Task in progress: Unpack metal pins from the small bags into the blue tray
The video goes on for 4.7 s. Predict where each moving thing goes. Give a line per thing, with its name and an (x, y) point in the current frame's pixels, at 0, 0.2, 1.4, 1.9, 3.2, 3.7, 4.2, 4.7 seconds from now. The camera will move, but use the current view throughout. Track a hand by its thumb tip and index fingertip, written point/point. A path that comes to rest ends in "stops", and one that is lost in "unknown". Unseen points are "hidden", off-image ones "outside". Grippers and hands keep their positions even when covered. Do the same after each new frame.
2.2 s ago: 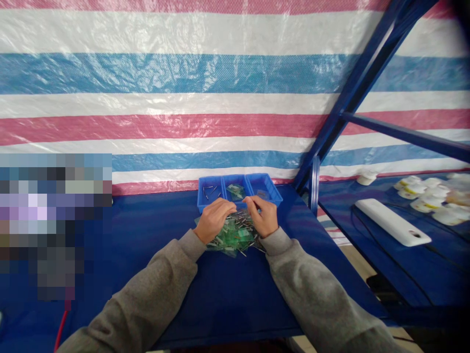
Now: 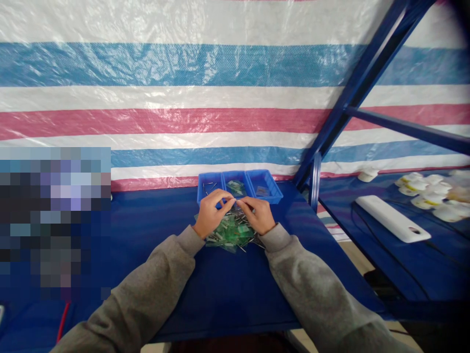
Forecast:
small green plastic bag: hidden hidden hidden hidden hidden (235, 218) (237, 198) (234, 200)
left hand: (235, 202)/(234, 202) (234, 206)/(238, 204) (233, 200)/(232, 197) (234, 202)/(232, 201) (219, 192)/(223, 190) (220, 194)/(224, 193) (231, 200)/(234, 192) (231, 200)/(232, 198)
right hand: (239, 202)/(237, 208) (244, 198)/(242, 205) (243, 201)/(240, 202) (243, 201)/(237, 200) (235, 207)/(236, 210) (231, 218)/(236, 217) (242, 201)/(240, 203) (241, 202)/(241, 197)

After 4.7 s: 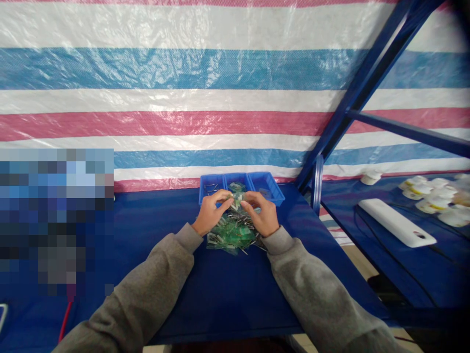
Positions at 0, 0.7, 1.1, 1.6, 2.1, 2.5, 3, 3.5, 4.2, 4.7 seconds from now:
left hand: (234, 201)/(234, 200) (235, 201)/(230, 188) (238, 203)/(237, 199) (235, 199)/(230, 189) (236, 201)/(235, 202) (231, 195)/(232, 196) (237, 203)/(236, 206) (237, 204)/(237, 204) (232, 195)/(236, 200) (233, 198)/(230, 193)

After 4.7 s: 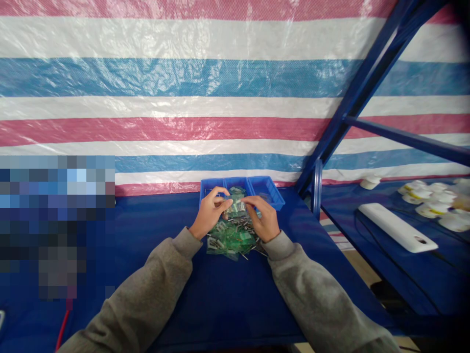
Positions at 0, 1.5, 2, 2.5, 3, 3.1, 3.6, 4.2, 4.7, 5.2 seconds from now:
left hand: (234, 203)/(231, 198) (234, 203)/(231, 197) (236, 204)/(239, 205) (236, 203)/(235, 201) (238, 206)/(237, 202) (236, 204)/(236, 200) (233, 200)/(236, 207) (230, 197)/(231, 197) (234, 202)/(230, 198) (237, 204)/(238, 208)

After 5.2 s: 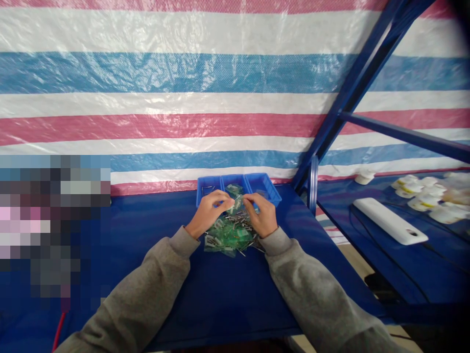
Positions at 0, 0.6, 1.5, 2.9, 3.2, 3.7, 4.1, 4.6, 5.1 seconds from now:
small green plastic bag: (236, 204) (236, 198) (239, 195) (234, 190) stops
left hand: (233, 202)/(234, 206) (231, 199)/(232, 194) (223, 192)/(226, 196) stops
right hand: (247, 202)/(241, 201) (243, 204)/(240, 202) (245, 199)/(245, 197) (232, 228)/(237, 222) stops

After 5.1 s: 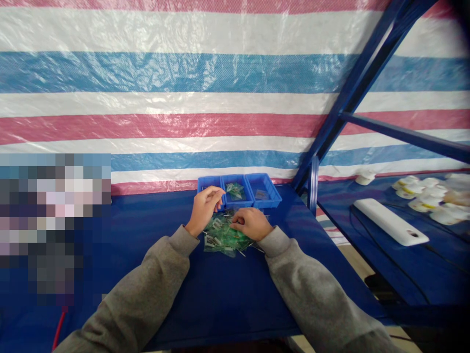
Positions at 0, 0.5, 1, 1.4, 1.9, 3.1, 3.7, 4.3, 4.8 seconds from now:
metal pin: hidden hidden (233, 211) (237, 205) stops
left hand: (225, 193)/(226, 196) (224, 193)/(226, 195) (224, 192)/(225, 195) (222, 190)/(220, 192) (222, 193)/(225, 202) (231, 199)/(228, 214) (235, 203)/(234, 206) (233, 200)/(233, 207) (230, 199)/(227, 203)
right hand: (232, 226)/(235, 225) (233, 224)/(236, 224) (236, 214)/(239, 216) (238, 208)/(240, 210) (242, 202)/(240, 203) (239, 205)/(238, 206) (241, 203)/(240, 209) (240, 204)/(240, 211) (244, 200)/(240, 209)

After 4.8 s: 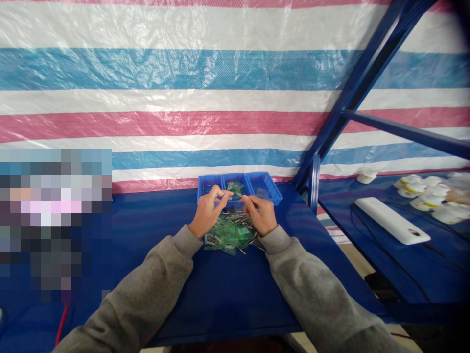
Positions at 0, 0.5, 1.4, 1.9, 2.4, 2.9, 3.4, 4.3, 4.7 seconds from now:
left hand: (231, 198)/(228, 201) (235, 202)/(235, 205) (233, 200)/(233, 199) (234, 201)/(233, 201) (234, 203)/(231, 213) (234, 201)/(234, 203) (233, 200)/(230, 212) (236, 203)/(237, 203) (229, 198)/(232, 197)
right hand: (244, 199)/(240, 207) (247, 197)/(243, 206) (238, 206)/(236, 205) (244, 201)/(242, 207) (242, 202)/(240, 207) (242, 201)/(241, 209) (239, 204)/(238, 205) (242, 201)/(240, 209) (247, 197)/(240, 200)

